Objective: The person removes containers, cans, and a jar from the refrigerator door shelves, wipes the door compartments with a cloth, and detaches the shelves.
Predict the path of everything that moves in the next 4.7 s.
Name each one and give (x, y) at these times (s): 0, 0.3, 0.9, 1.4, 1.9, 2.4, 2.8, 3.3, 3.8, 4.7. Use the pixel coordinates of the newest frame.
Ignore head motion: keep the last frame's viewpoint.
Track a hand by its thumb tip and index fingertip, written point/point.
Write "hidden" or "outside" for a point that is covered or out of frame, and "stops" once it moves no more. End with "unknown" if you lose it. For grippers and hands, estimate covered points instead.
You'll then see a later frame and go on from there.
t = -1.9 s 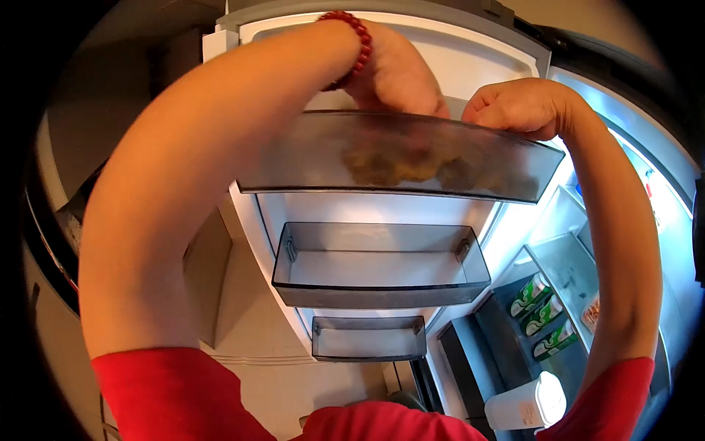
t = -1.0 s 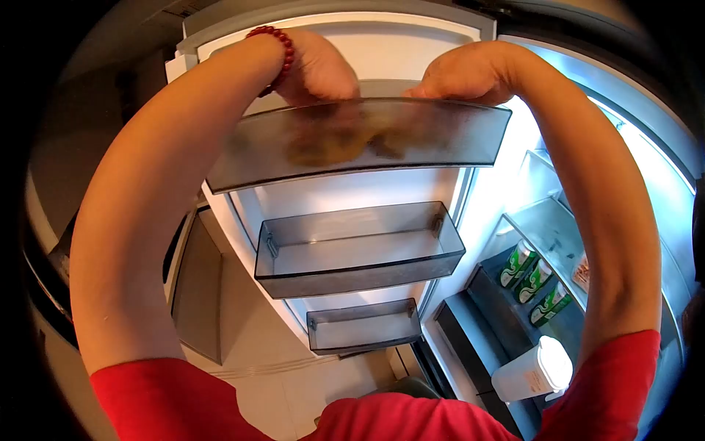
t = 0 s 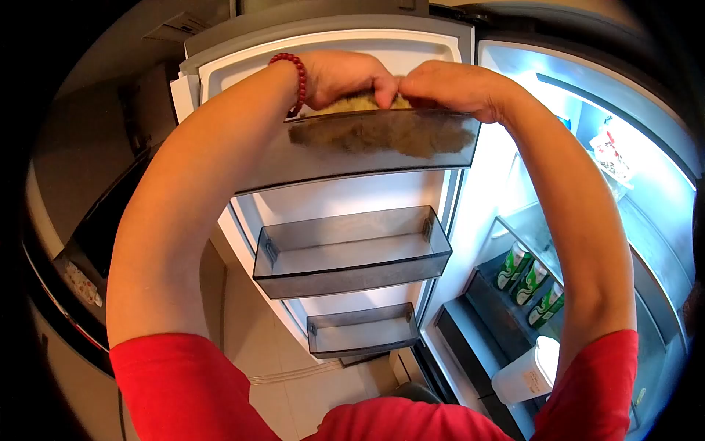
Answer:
yellow-green cleaning cloth: (374, 128) (387, 140) (354, 132) (310, 144) (305, 58) (321, 134) (418, 50) (362, 184) (453, 156) (331, 124)
left hand: (391, 104)/(398, 112) (442, 90)/(436, 95) (370, 133)/(358, 141) (268, 142)/(285, 138) (301, 80)/(305, 61) (290, 146)/(295, 140) (356, 82)/(380, 29) (323, 202)/(340, 174) (416, 168)/(426, 150) (309, 121)/(303, 110)
right hand: (389, 88)/(410, 112) (397, 75)/(395, 86) (382, 69)/(400, 87) (310, 93)/(324, 127) (336, 39)/(334, 33) (369, 129)/(381, 136) (481, 38)/(474, 21) (392, 212)/(399, 165) (438, 169)/(453, 139) (353, 115)/(349, 112)

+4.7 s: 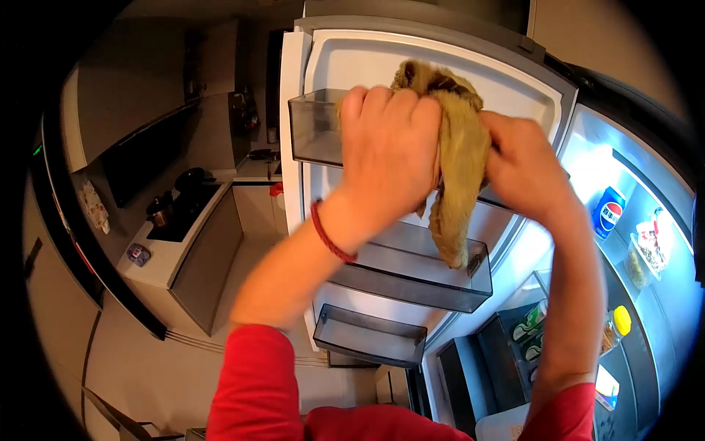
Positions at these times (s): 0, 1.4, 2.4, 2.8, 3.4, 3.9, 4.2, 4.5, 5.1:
yellow-green cleaning cloth: (454, 149) (494, 167) (507, 173) (417, 144) (355, 131) (322, 113) (292, 346) (293, 317) (396, 241)
left hand: (434, 136)/(427, 120) (514, 157)/(509, 166) (517, 167)/(522, 162) (447, 152)/(449, 157) (370, 138)/(374, 139) outside (254, 338)/(283, 301) (240, 285)/(254, 271) (339, 207)/(352, 192)
right hand: (482, 150)/(472, 142) (518, 138)/(510, 130) (529, 97)/(528, 114) (521, 125)/(522, 131) (539, 107)/(541, 128) (580, 178)/(551, 162) (334, 347)/(304, 303) (319, 324)/(308, 319) (458, 234)/(452, 224)

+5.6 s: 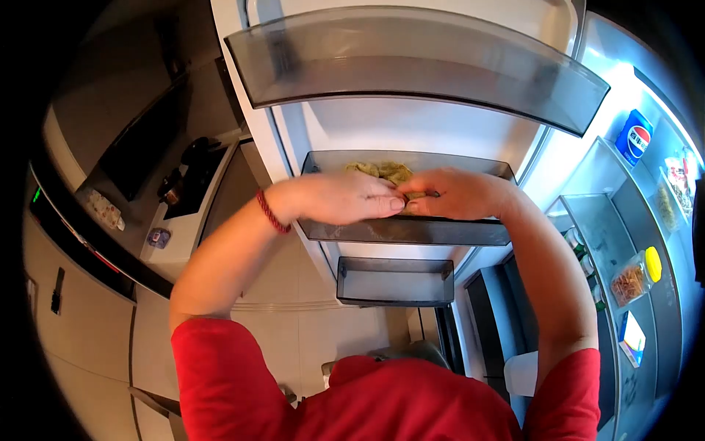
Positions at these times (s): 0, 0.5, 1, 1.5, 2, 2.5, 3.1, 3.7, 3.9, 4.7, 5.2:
yellow-green cleaning cloth: (382, 176) (392, 193) (467, 200) (473, 212) (456, 209) (454, 207) (342, 188) (372, 156) (383, 183) (350, 199) (344, 199)
left hand: (400, 201)/(392, 205) (370, 197)/(349, 190) (442, 197)/(450, 185) (462, 212)/(497, 214) (464, 214)/(497, 229) (464, 209)/(502, 222) (338, 193)/(369, 204) (360, 153)/(385, 141) (350, 173)/(361, 152) (308, 185)/(329, 172) (305, 192)/(323, 180)
right hand: (410, 206)/(399, 198) (424, 203)/(414, 185) (489, 145)/(481, 142) (484, 148)/(480, 151) (477, 153)/(476, 156) (474, 148)/(473, 151) (472, 151)/(471, 153) (457, 156)/(454, 157) (407, 169)/(401, 161) (352, 209)/(333, 204) (329, 211)/(335, 198)

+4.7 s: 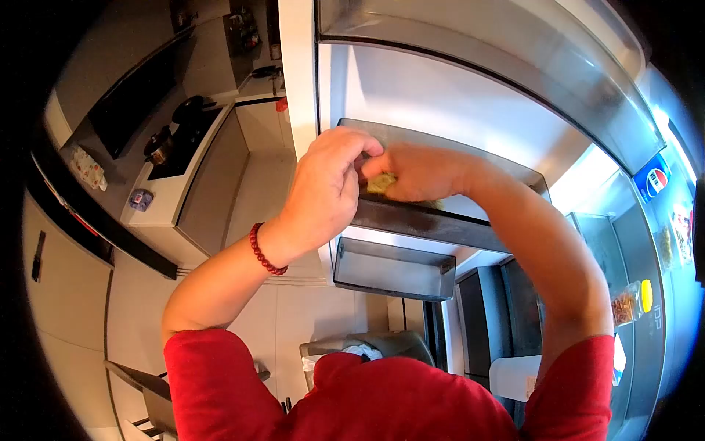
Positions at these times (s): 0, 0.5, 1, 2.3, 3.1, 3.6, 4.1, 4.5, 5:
yellow-green cleaning cloth: (386, 185) (374, 184) (404, 195) (504, 210) (492, 204) (516, 213) (543, 284) (458, 303) (496, 248)
left hand: (343, 162)/(373, 151) (339, 170)/(368, 160) (337, 160)/(365, 148) (332, 157)/(360, 147) (328, 147)/(356, 135) (328, 152)/(355, 140) (387, 282)/(411, 276) (443, 298)/(454, 291) (462, 223)/(488, 218)
right hand: (388, 198)/(362, 187) (356, 195)/(362, 180) (360, 189)/(344, 190) (503, 195)/(483, 194) (494, 211)/(494, 205) (494, 193)/(502, 196) (590, 280)/(570, 249) (487, 284)/(477, 272) (531, 270)/(526, 243)

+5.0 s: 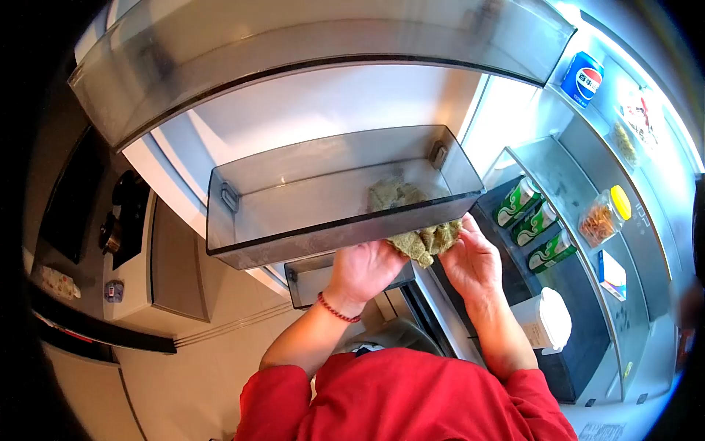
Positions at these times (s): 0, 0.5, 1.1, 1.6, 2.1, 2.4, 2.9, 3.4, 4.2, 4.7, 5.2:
yellow-green cleaning cloth: (414, 223) (428, 200) (284, 224) (285, 206) (304, 192) (395, 202) (407, 223) (361, 298) (437, 184) (422, 197) (404, 184)
left hand: (366, 212)/(394, 195) (385, 184)/(421, 179) (232, 256)/(248, 229) (241, 233)/(256, 206) (266, 215)/(279, 191) (357, 193)/(381, 180) (364, 211)/(394, 195) (305, 279)/(340, 267) (436, 204)/(428, 213) (458, 196)/(468, 190) (402, 206)/(403, 209)
right hand: (464, 231)/(451, 203) (471, 245)/(464, 195) (338, 254)/(313, 204) (346, 194)/(321, 183) (365, 224)/(351, 190) (452, 247)/(442, 204) (445, 285)/(443, 218) (416, 317)/(392, 271) (472, 163)/(460, 145) (481, 142)/(457, 134) (474, 138)/(451, 134)

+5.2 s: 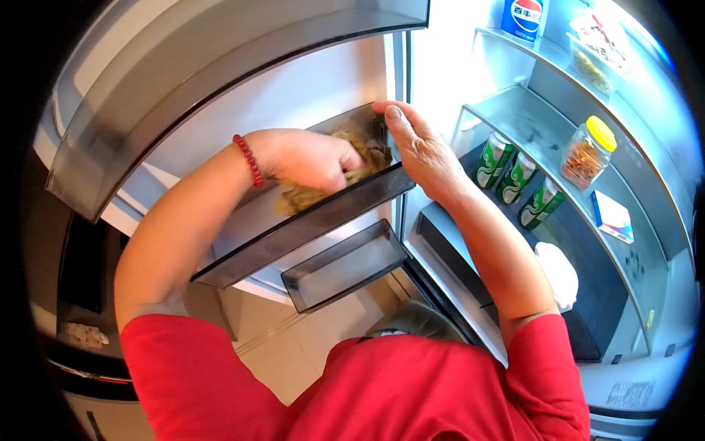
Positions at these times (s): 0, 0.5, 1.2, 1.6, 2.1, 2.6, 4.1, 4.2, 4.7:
yellow-green cleaning cloth: (336, 171) (248, 185) (290, 192) (295, 187) (366, 270) (355, 202) (396, 284) (395, 289) (355, 210)
left hand: (337, 192)/(343, 195) (200, 189)/(219, 173) (273, 204)/(278, 198) (219, 195)/(251, 144) (332, 295)/(335, 278) (314, 255)/(327, 231) (367, 278)/(391, 246) (387, 285)/(406, 261) (358, 240)/(368, 219)
right hand: (388, 107)/(374, 109) (365, 129)/(367, 111) (289, 159)/(301, 139) (342, 161)/(338, 105) (392, 238)/(390, 225) (289, 199)/(297, 194) (391, 259)/(389, 237) (389, 264)/(383, 248) (401, 200)/(389, 190)

